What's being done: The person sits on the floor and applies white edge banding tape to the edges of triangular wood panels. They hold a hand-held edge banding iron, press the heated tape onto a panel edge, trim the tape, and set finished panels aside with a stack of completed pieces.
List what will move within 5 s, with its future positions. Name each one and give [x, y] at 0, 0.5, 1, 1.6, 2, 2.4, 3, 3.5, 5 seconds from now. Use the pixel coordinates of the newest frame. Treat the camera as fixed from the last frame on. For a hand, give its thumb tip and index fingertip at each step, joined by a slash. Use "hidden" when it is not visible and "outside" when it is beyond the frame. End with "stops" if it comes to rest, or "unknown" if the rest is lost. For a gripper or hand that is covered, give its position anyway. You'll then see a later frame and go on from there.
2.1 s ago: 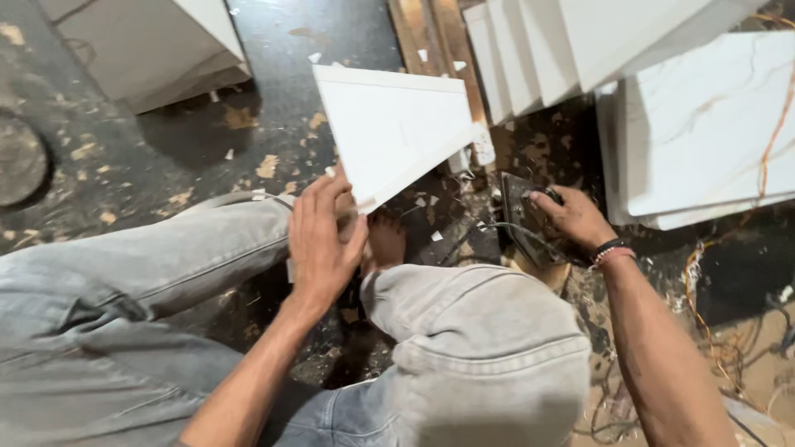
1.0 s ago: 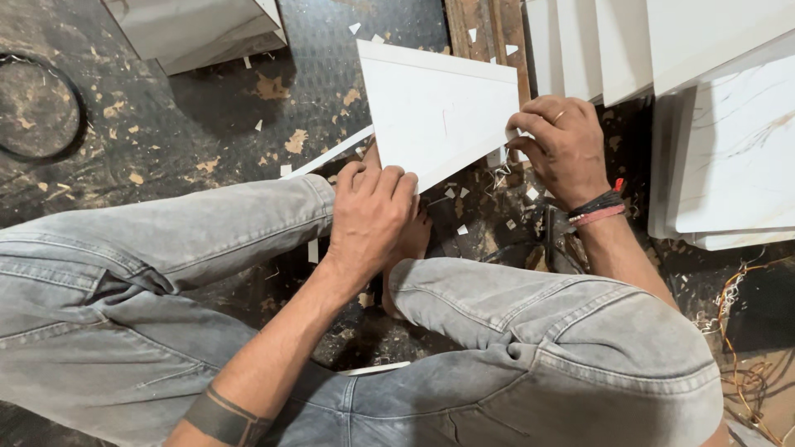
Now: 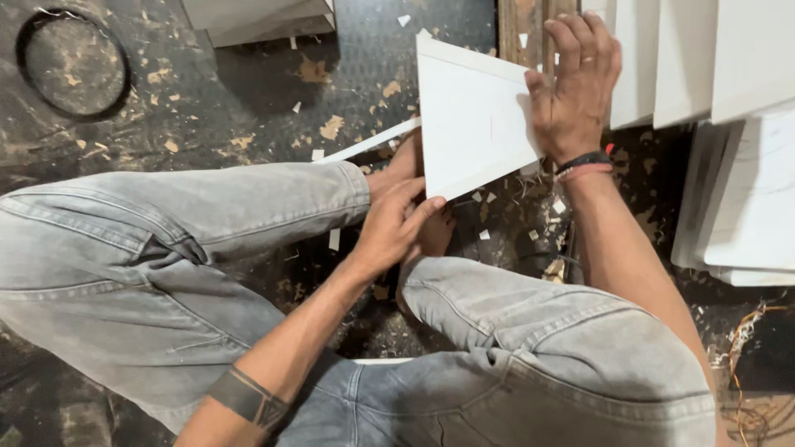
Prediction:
white trapezoid panel assembly: [475, 118] [528, 104] [552, 101] [537, 111] [535, 122] [532, 118] [525, 123] [525, 124] [534, 119]
left hand: [436, 199]/[435, 181] [474, 196]/[470, 182] [475, 203]/[479, 184] [519, 236]/[555, 175] [431, 257]/[486, 214] [433, 251]/[488, 209] [445, 258]/[481, 211] [433, 259]/[478, 213] [451, 251]/[468, 190]
right hand: [523, 70]/[545, 26] [591, 73]/[609, 32] [457, 168]/[477, 93] [635, 86]/[678, 40] [540, 127]/[583, 58] [546, 145]/[592, 80] [629, 155]/[609, 150] [607, 164]/[620, 161] [655, 130]/[622, 106]

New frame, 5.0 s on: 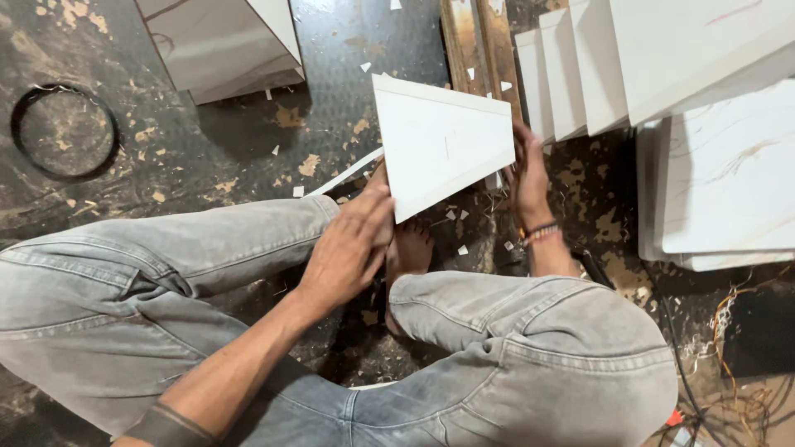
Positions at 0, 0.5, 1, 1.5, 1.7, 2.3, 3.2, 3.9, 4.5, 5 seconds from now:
white trapezoid panel assembly: [440, 140] [456, 167] [450, 169] [448, 167] [449, 163] stops
metal iron with black handle: [584, 266] [584, 266] [584, 266] [584, 266] [584, 266] [584, 266] [584, 266] [584, 266] [576, 252] [575, 240]
long white edge banding strip: [345, 174] [345, 174] [249, 192] outside [235, 184] [171, 199] [228, 91] [229, 99] [231, 97] [212, 97]
left hand: [385, 249]/[387, 198] [385, 172]/[384, 174] [357, 152]/[349, 142] [357, 166]/[355, 157] [343, 110]/[337, 111] [363, 110]/[360, 109] [470, 124]/[470, 114] [466, 126]/[466, 112] [467, 122]/[468, 114] [467, 115]/[472, 107]
right hand: [537, 138]/[517, 123] [535, 150]/[534, 131] [524, 153]/[523, 144] [524, 142]/[520, 136] [523, 136]/[535, 119] [556, 130]/[554, 132] [520, 121]/[531, 100] [519, 122]/[519, 108] [592, 234]/[608, 227] [598, 224]/[596, 231]

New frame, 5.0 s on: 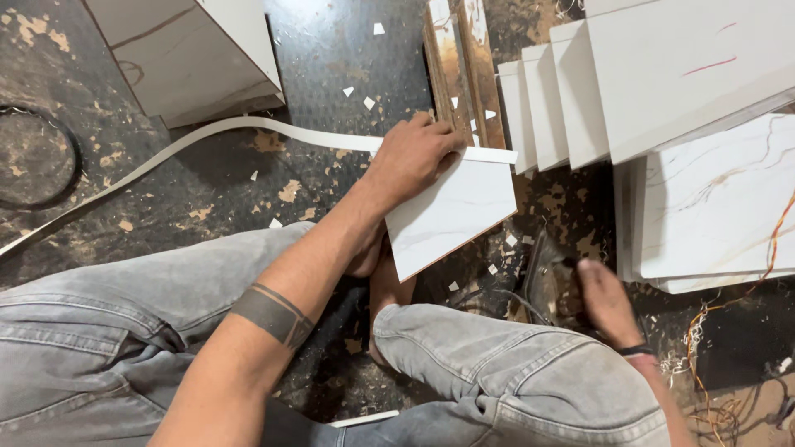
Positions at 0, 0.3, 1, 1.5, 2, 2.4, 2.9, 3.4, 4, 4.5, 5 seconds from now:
metal iron with black handle: [562, 286] [560, 236] [498, 159] [462, 157] [501, 163] [424, 157] [374, 158] [367, 153] [358, 168] [364, 163] [375, 162]
long white edge banding strip: [186, 138] [188, 138] [180, 142] [165, 155] [171, 155] [153, 166] [134, 180] [131, 178] [125, 179] [121, 166] [125, 162]
left hand: [453, 156]/[458, 148] [456, 156]/[458, 148] [436, 157]/[438, 144] [403, 151]/[406, 144] [405, 150]/[408, 146] [394, 150]/[393, 140] [369, 137]/[365, 132] [371, 135]/[369, 131] [366, 133]/[363, 129] [378, 144]/[378, 131] [375, 140]/[373, 132]
right hand: [579, 257]/[577, 262] [603, 182]/[588, 214] [526, 97]/[533, 124] [489, 95]/[488, 122] [538, 101]/[536, 123] [464, 80]/[470, 106] [423, 69]/[429, 90] [420, 61]/[429, 82] [403, 89]/[421, 102] [416, 84]/[426, 101] [433, 78]/[440, 102]

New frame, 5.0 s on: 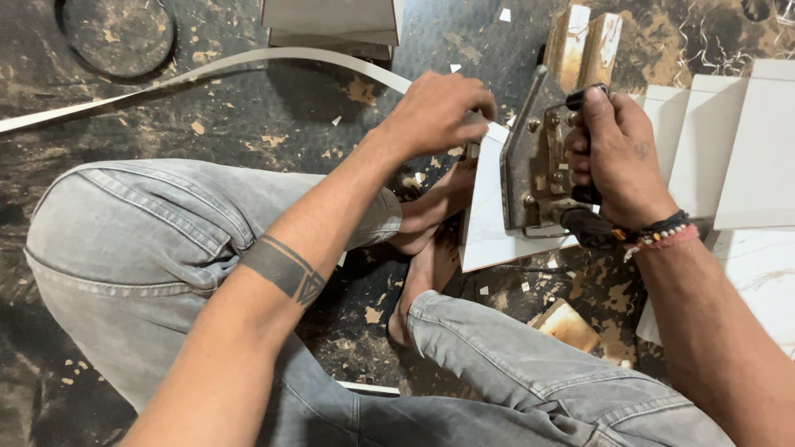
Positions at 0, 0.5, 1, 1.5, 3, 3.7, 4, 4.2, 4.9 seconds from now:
metal iron with black handle: [547, 159] [527, 144] [517, 142] [517, 145] [622, 198] [594, 339] [580, 331] stops
long white edge banding strip: [217, 65] [211, 82] [206, 82] [205, 87] [254, 129] stops
left hand: [486, 131]/[486, 122] [478, 124]/[473, 117] [474, 118]/[471, 116] [479, 111]/[473, 107] [483, 126]/[486, 117] [544, 166]/[553, 155] [583, 178]/[586, 172] [581, 180]/[585, 172] [565, 170]/[582, 161]
right hand: [593, 92]/[583, 117] [554, 74]/[555, 101] [542, 73]/[556, 96] [540, 76]/[556, 96] [655, 141]/[647, 157] [587, 309]/[603, 310] [609, 250]/[633, 230] [568, 219]/[610, 172] [565, 215]/[598, 172]

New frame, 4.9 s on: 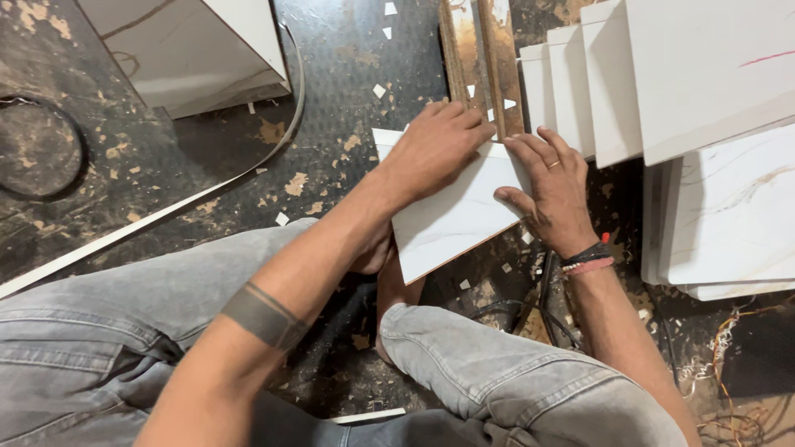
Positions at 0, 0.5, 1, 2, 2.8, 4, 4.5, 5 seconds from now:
left hand: [477, 149]/[492, 134] [427, 148]/[434, 128] [401, 140]/[404, 134] [385, 124]/[399, 131] [393, 125]/[393, 92] [390, 136]/[393, 128] [389, 138]/[390, 133] [414, 144]/[429, 135]
right hand: [494, 194]/[510, 141] [494, 191]/[510, 144] [457, 158]/[465, 139] [461, 89]/[470, 119] [495, 70]/[482, 107] [544, 147]/[538, 146] [529, 154]/[540, 160] [535, 152]/[546, 151]

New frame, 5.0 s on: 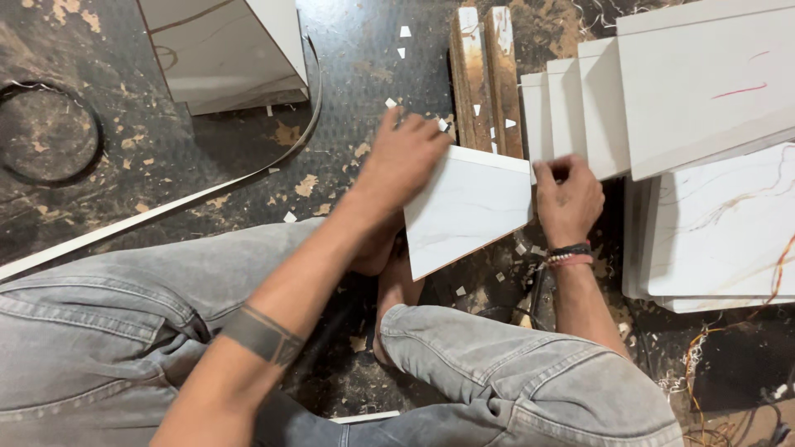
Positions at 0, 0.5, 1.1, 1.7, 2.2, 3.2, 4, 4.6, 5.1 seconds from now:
metal iron with black handle: [549, 296] [549, 296] [549, 296] [549, 296] [549, 296] [549, 296] [549, 296] [562, 311] [573, 284]
long white edge banding strip: [193, 197] [193, 197] [137, 214] [332, 229] [343, 265] [279, 231] [348, 233] [340, 229] [336, 235]
left hand: [432, 149]/[445, 142] [435, 150]/[432, 143] [325, 121]/[300, 101] [462, 190]/[478, 175] [435, 306]/[416, 261] [391, 230]/[382, 206] [471, 220]/[482, 212] stops
right hand: [536, 164]/[546, 164] [517, 166]/[515, 157] [542, 200]/[558, 184] [549, 252]/[547, 226] [535, 226]/[538, 222] [520, 202]/[524, 202] [529, 205]/[531, 202] [577, 296]/[581, 298] [606, 238]/[596, 253]

